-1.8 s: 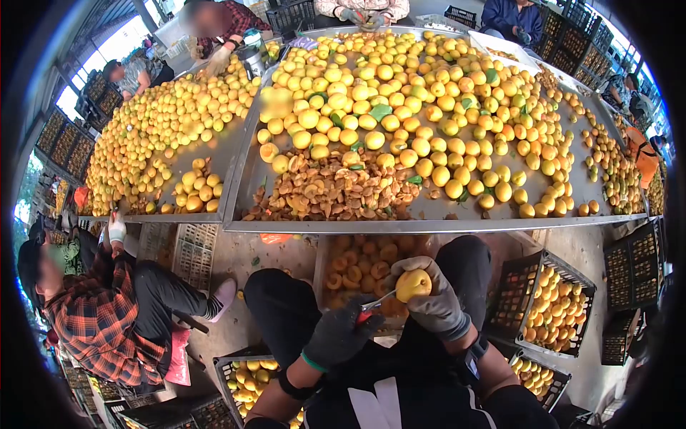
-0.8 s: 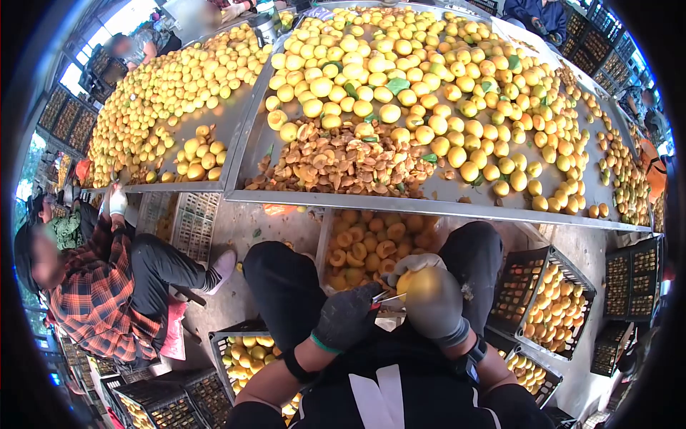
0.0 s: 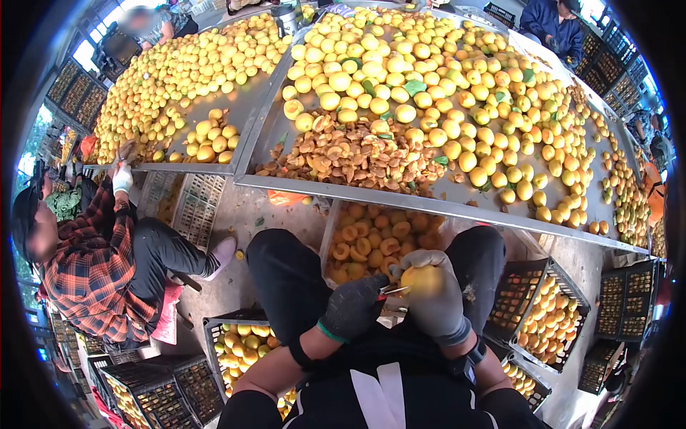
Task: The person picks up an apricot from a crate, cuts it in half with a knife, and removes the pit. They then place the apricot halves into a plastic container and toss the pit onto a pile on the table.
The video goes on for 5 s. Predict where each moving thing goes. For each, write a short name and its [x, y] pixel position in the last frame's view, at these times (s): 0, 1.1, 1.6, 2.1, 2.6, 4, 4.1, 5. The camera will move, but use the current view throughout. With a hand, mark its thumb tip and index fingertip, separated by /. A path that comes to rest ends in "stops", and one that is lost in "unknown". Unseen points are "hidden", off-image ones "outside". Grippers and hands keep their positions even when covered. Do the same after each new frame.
red-handled curved knife: [384, 294] [383, 278] [382, 273] [376, 271] [372, 270] [375, 280] stops
yellow apricot: [420, 282] [409, 257] [401, 251] [391, 253] [386, 254] [392, 262] stops
left hand: [383, 296]/[386, 278] [385, 284]/[376, 268] [385, 280]/[375, 260] [375, 279]/[367, 261] [366, 275]/[365, 255] [382, 284]/[376, 236] [385, 284]/[381, 236] [380, 291]/[376, 241]
right hand: [405, 299]/[418, 263] [404, 275]/[407, 235] [408, 262]/[399, 234] [407, 251]/[391, 240] [397, 253]/[383, 241] [392, 264]/[385, 255] [388, 268]/[386, 254] [402, 258]/[391, 244]

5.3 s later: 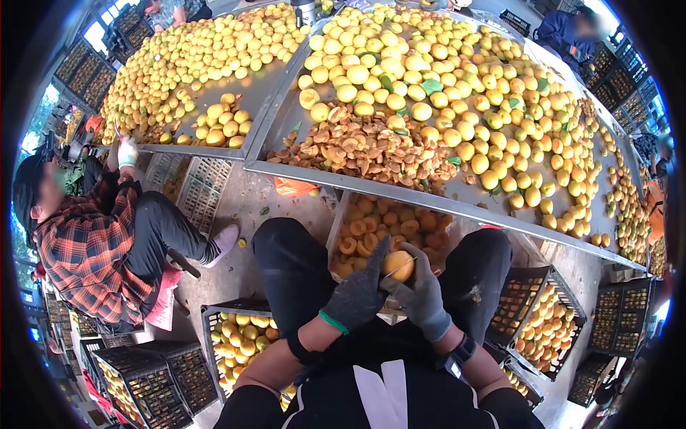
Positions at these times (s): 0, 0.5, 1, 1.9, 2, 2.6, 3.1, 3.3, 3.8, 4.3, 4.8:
red-handled curved knife: [384, 279] [380, 280] [382, 284] [373, 274] [379, 278] [380, 296] [388, 269] [377, 248] [362, 241] [366, 243] [349, 247]
yellow apricot: [399, 265] [408, 259] [407, 264] [397, 273] [393, 281] [406, 303] [405, 277] [404, 271] [397, 261] [381, 267] [390, 296]
left hand: [390, 285]/[384, 239] [389, 289]/[384, 247] [387, 287]/[384, 261] [400, 294]/[382, 239] [403, 303]/[391, 245] [409, 323]/[414, 282] [403, 266]/[400, 252] [395, 250]/[394, 248] [382, 236]/[378, 232] [388, 245]/[380, 242] [364, 233]/[360, 231]
right hand: [388, 278]/[405, 246] [405, 271]/[408, 243] [397, 276]/[412, 246] [415, 260]/[389, 257] [411, 267]/[384, 267] [399, 293]/[382, 278] [421, 261]/[398, 259] [419, 255]/[403, 251] [413, 259]/[400, 247] [394, 261]/[381, 252] [388, 283]/[379, 277]

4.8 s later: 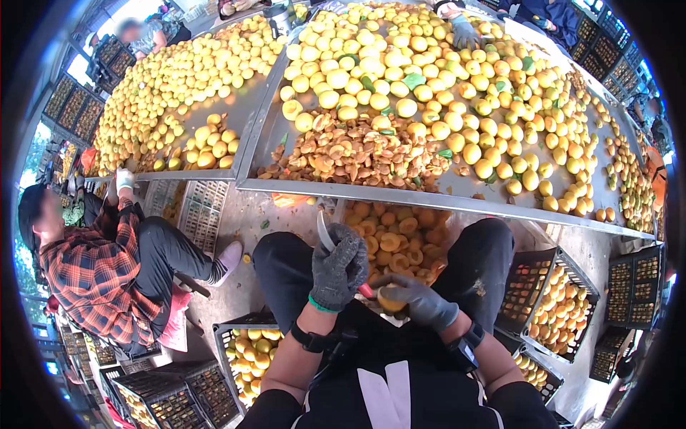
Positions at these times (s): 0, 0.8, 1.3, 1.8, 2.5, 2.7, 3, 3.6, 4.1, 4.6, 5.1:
red-handled curved knife: [341, 257] [329, 259] [327, 265] [330, 265] [329, 269] [336, 265] [332, 273] [325, 273] [324, 280] [331, 274] [342, 268]
yellow apricot: [391, 299] [394, 300] [387, 313] [388, 312] [387, 322] [387, 316] [385, 324] [383, 329] [384, 320] [382, 327] [387, 322]
left hand: [355, 241]/[350, 240] [324, 239]/[333, 233] [326, 263]/[337, 255] [314, 248]/[335, 248] [312, 244]/[331, 256] [330, 247]/[346, 255] [314, 241]/[329, 252] [308, 246]/[326, 265] [325, 266]/[336, 276] [325, 254]/[339, 270] [319, 234]/[326, 245]
right hand: [387, 287]/[378, 281] [382, 309]/[381, 290] [380, 320]/[371, 298] [381, 315]/[375, 298] [380, 329]/[377, 304] [376, 329]/[377, 304] [377, 329]/[376, 310] [373, 343]/[378, 326] [389, 323]/[379, 298] [376, 339]/[373, 308] [385, 336]/[376, 311]

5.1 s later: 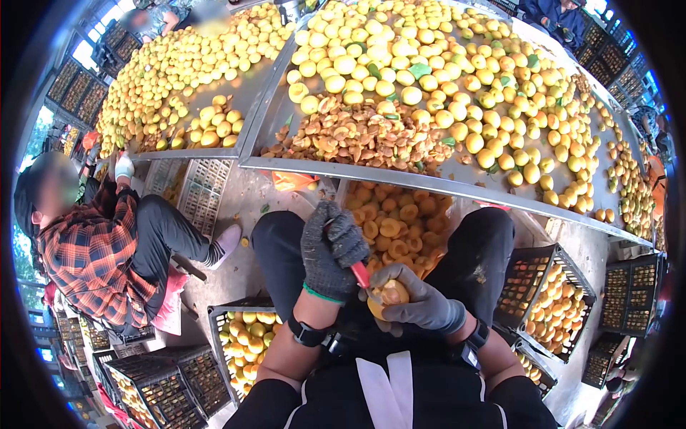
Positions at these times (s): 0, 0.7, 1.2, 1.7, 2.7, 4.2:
red-handled curved knife: [343, 241] [323, 245] [328, 242] [343, 249] [357, 216] [375, 232]
yellow apricot: [387, 299] [413, 228] [434, 161] [404, 216] hidden hidden
left hand: [321, 206]/[329, 216] [305, 209]/[312, 219] [311, 211]/[317, 219] [334, 217]/[339, 226] [366, 218]/[367, 222] [385, 231]/[379, 236]
right hand: [384, 314]/[377, 288] [414, 214]/[407, 211] [430, 155]/[432, 146] [408, 222]/[407, 209] [437, 89]/[437, 78] [469, 141]/[473, 123]

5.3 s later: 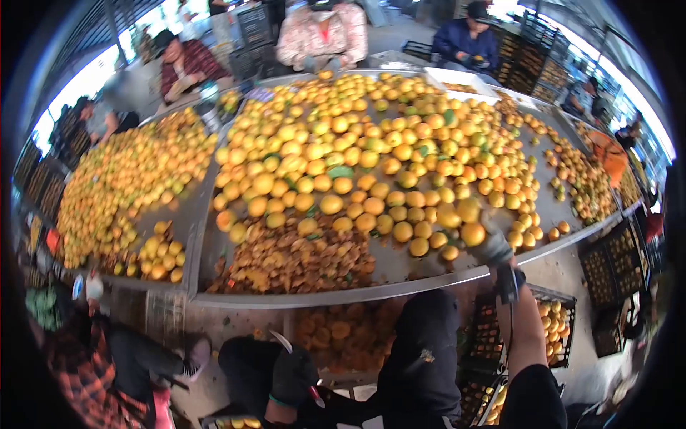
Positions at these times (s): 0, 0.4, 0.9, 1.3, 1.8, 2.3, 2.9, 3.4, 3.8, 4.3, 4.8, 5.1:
red-handled curved knife: [299, 367] outside outside outside outside outside outside outside outside outside outside outside
handful of three apricots: [464, 220] [270, 412] outside hidden hidden hidden hidden hidden hidden hidden hidden hidden
left hand: [296, 353]/[299, 360] outside outside outside outside outside outside outside outside outside outside outside
right hand: [479, 214]/[456, 211] [283, 406]/[262, 403] outside outside outside [211, 405]/[211, 403] [210, 383]/[206, 377] [226, 374]/[221, 365] [235, 365]/[231, 355] [225, 381]/[221, 371] [243, 378]/[237, 372] [285, 376]/[278, 372]

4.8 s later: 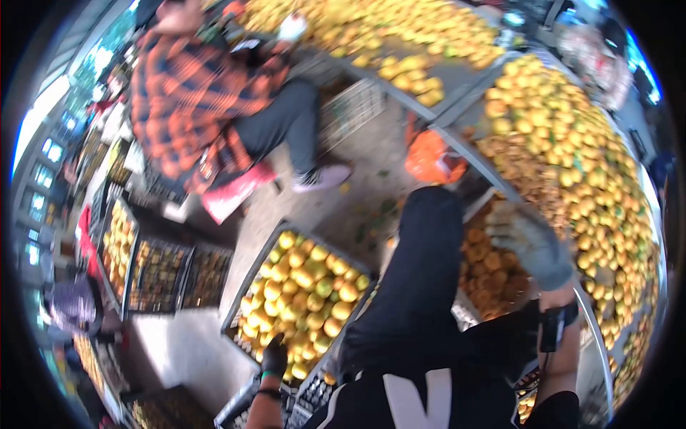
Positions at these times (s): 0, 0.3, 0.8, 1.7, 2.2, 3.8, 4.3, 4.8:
red-handled curved knife: [277, 354] [311, 293] [540, 259] [517, 218] [516, 216] hidden [489, 266] hidden
left hand: [284, 344]/[283, 332] [316, 277]/[323, 265] [550, 263]/[552, 247] [518, 229]/[522, 230] [521, 227]/[525, 231] [510, 265]/[501, 272] [505, 278]/[498, 282] [506, 265]/[503, 269]
right hand: [520, 215]/[502, 208] [522, 246]/[509, 239] [512, 305]/[496, 300] [550, 128]/[559, 125] [549, 135]/[560, 121] outside outside outside

